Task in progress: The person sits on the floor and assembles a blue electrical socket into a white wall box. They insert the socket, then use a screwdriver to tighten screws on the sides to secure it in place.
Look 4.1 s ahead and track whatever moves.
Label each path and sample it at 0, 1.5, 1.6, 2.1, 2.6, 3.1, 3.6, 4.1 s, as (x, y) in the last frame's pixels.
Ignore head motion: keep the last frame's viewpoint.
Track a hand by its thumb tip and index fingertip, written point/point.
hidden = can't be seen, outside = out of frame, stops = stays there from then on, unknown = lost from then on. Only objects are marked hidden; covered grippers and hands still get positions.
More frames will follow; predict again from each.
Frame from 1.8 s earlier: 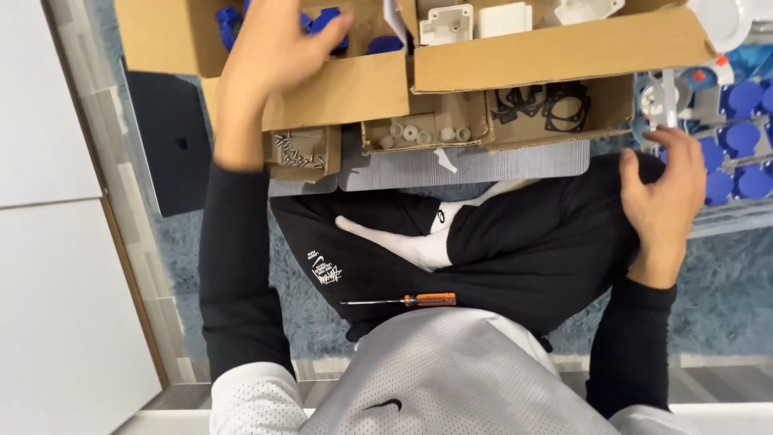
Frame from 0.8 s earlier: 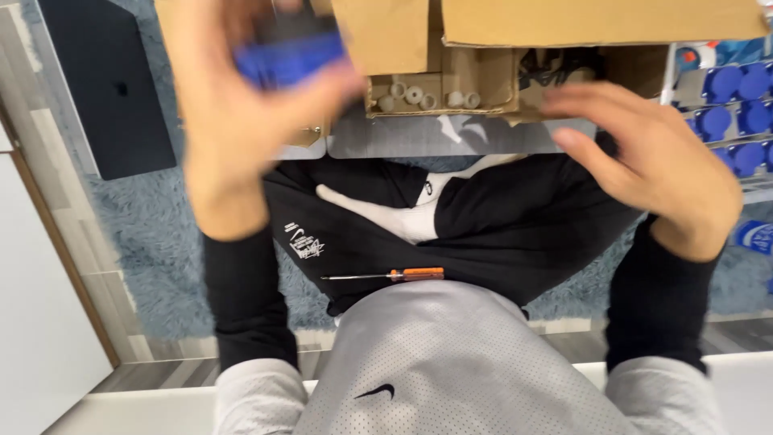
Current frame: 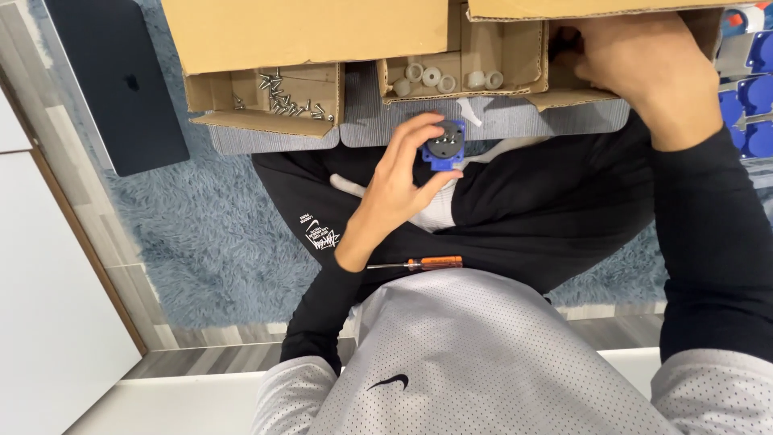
blue electrical socket: (444, 144) (441, 116) (441, 116) (441, 116) (444, 118) stops
black rubber gasket: hidden (447, 141) (447, 138) (446, 124) (444, 118) (446, 120) (446, 127) (446, 128)
left hand: (458, 172)/(441, 130) (431, 151)/(436, 159) (430, 148)/(435, 154) (431, 133)/(436, 133) (427, 131)/(437, 130) (431, 133)/(439, 127) (430, 138)/(436, 137) (444, 156)/(425, 141)
right hand: (573, 55)/(573, 37) (468, 147)/(474, 135) (472, 141)/(473, 132) (462, 132)/(460, 128) (463, 126)/(461, 123) (461, 127)/(457, 123) (468, 136)/(460, 138) (470, 139)/(462, 138)

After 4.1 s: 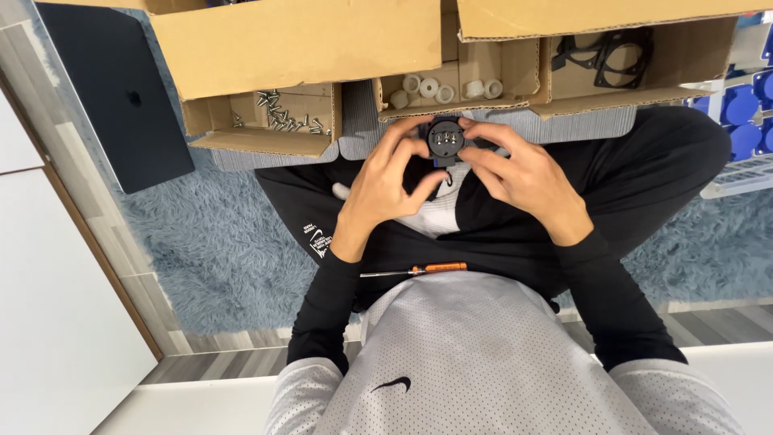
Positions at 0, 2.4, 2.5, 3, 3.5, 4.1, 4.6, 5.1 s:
blue electrical socket: (444, 140) (388, 198) (387, 198) (389, 190) (395, 189) (416, 196) (433, 201) (437, 200)
black rubber gasket: (444, 143) (388, 199) (386, 198) (388, 191) (399, 188) (429, 194) hidden hidden
white wall box: hidden outside (679, 29) (501, 195) (466, 187) (466, 185) (478, 196) (470, 193)
left hand: (444, 171)/(424, 157) (399, 228)/(369, 173) (400, 227)/(369, 174) (401, 221)/(370, 159) (402, 225)/(386, 167) (415, 220)/(416, 187) (417, 210)/(443, 193) (416, 208)/(448, 196)
right hand: (470, 154)/(462, 152) (663, 5)/outside (638, 90)/outside (512, 229)/(496, 148) (471, 222)/(472, 151) (486, 185)/(460, 154) (487, 189)/(459, 163) (480, 186)/(453, 166)

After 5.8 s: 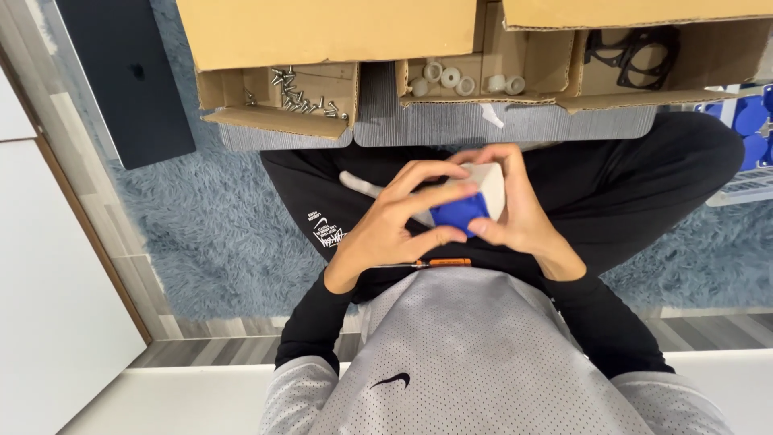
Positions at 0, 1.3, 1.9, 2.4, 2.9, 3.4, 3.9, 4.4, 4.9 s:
blue electrical socket: (459, 211) (390, 205) (393, 201) (406, 204) (418, 211) (448, 225) (415, 183) (435, 155) (441, 137)
white wall box: (482, 187) (407, 169) (410, 170) (414, 174) (422, 181) (439, 196) (420, 153) (421, 149) (435, 138)
small white plastic plug: hidden hidden (479, 180) (454, 181) (457, 188) (453, 177) (450, 166) hidden hidden
orange-handled screwdriver: (426, 262) (426, 262) (426, 262) (426, 262) (426, 262) (426, 262) (426, 262) (432, 265) (567, 220)
left hand: (466, 239)/(474, 185) (388, 216)/(393, 153) (392, 202)/(398, 150) (417, 212)/(406, 151) (436, 223)/(419, 156) (469, 235)/(437, 167) (427, 186)/(406, 130) (453, 178)/(415, 130) (451, 168)/(413, 115)
right hand: (469, 230)/(477, 163) (417, 102)/(431, 93) (461, 191)/(474, 172) (457, 192)/(457, 170) (456, 190)/(457, 186) (471, 173)/(464, 184) (424, 242)/(424, 244) (449, 272)/(442, 260) (656, 241)/(601, 195)

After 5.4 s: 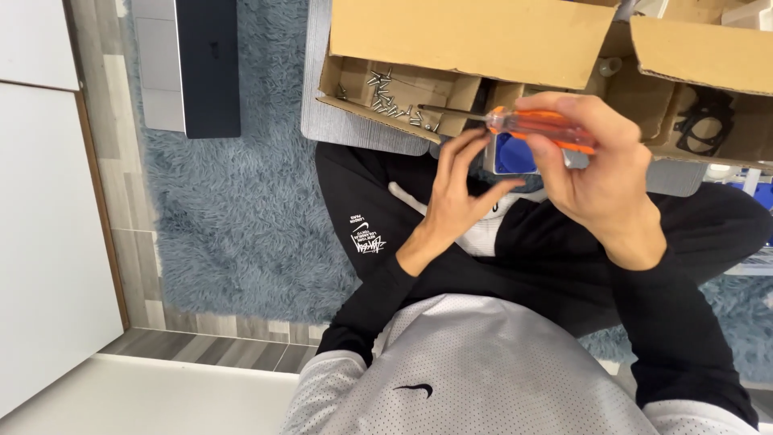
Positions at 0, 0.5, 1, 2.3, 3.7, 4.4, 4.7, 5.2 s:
blue electrical socket: (515, 153) (518, 153) (518, 153) (518, 153) (525, 164) stops
orange-handled screwdriver: (505, 121) (502, 126) (659, 203) outside (716, 172) (711, 168) (735, 187) (757, 204)
small metal screw: hidden (418, 116) (457, 155) (620, 275) (600, 195) (593, 191) (612, 202) (621, 204)
left hand: (519, 182)/(486, 138) (478, 205)/(466, 191) (439, 211)/(429, 193) (544, 213)/(547, 175) (543, 198)/(532, 164) stops
right hand: (533, 135)/(546, 105) (516, 135)/(513, 106) (745, 214)/outside outside (619, 156)/(693, 124) (600, 141)/(689, 99) (642, 176)/(696, 101) (643, 173)/(706, 130)

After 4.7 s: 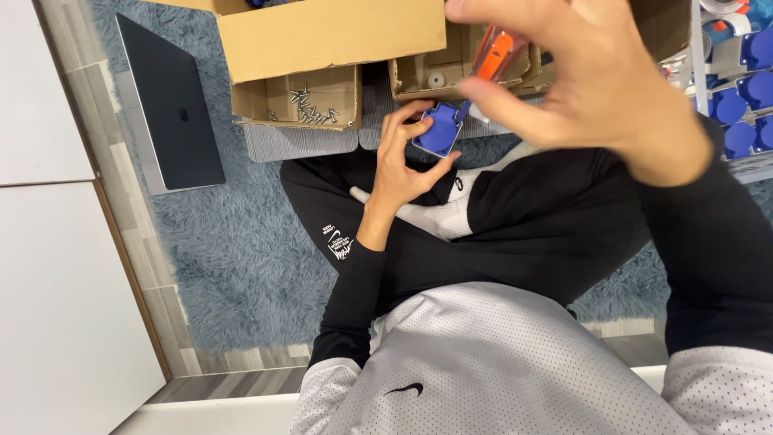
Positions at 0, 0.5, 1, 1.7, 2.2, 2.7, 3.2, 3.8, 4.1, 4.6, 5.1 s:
orange-handled screwdriver: (490, 63) (499, 69) (495, 82) (505, 75) (491, 79) (496, 86) (495, 87) (479, 75) (483, 89) (474, 71) (462, 73)
left hand: (457, 150)/(431, 123) (459, 151)/(431, 123) (459, 151)/(431, 126) (460, 152)/(433, 123) (461, 152)/(434, 123) (460, 153)/(434, 123) (461, 152)/(445, 114) (462, 151)/(448, 115) (464, 153)/(450, 113) (466, 150)/(445, 114) (469, 154)/(439, 112)
right hand: (465, 88)/(463, 9) (460, 84)/(470, 27) (461, 106)/(465, 38) (446, 69)/(472, 26) (488, 95)/(454, 34) (427, 86)/(484, 60) (507, 98)/(458, 50) (453, 95)/(455, 34) (471, 112)/(454, 58) (445, 71)/(480, 8) (488, 64)/(525, 25)

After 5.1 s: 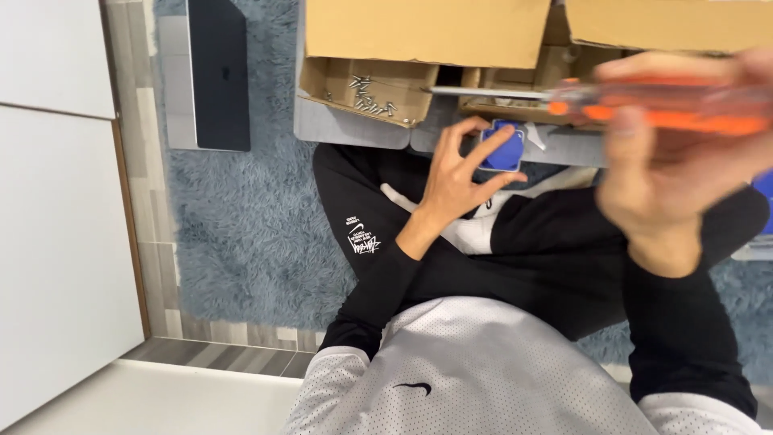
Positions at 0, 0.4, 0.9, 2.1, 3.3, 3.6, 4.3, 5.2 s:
blue electrical socket: (502, 146) (498, 127) (502, 133) (496, 141) (496, 141) (496, 141) (496, 141) (503, 139)
orange-handled screwdriver: (592, 101) (437, 83) (471, 97) (591, 220) (591, 225) (593, 228) (712, 151) (629, 72)
small metal screw: hidden hidden (366, 69) (470, 202) (457, 195) (459, 197) (578, 174) (561, 140)
left hand: (524, 178)/(509, 130) (496, 167)/(494, 137) (503, 158)/(489, 132) (465, 206)/(464, 202) (448, 193)/(443, 189) (452, 197)/(445, 194) (518, 175)/(492, 140) (526, 159)/(493, 125)
right hand: (624, 99)/(684, 69) (450, 97)/(473, 71) (490, 106)/(527, 93) (636, 223)/(665, 214) (633, 237)/(671, 228) (633, 243)/(674, 233) (716, 141)/outside (595, 71)/(675, 15)

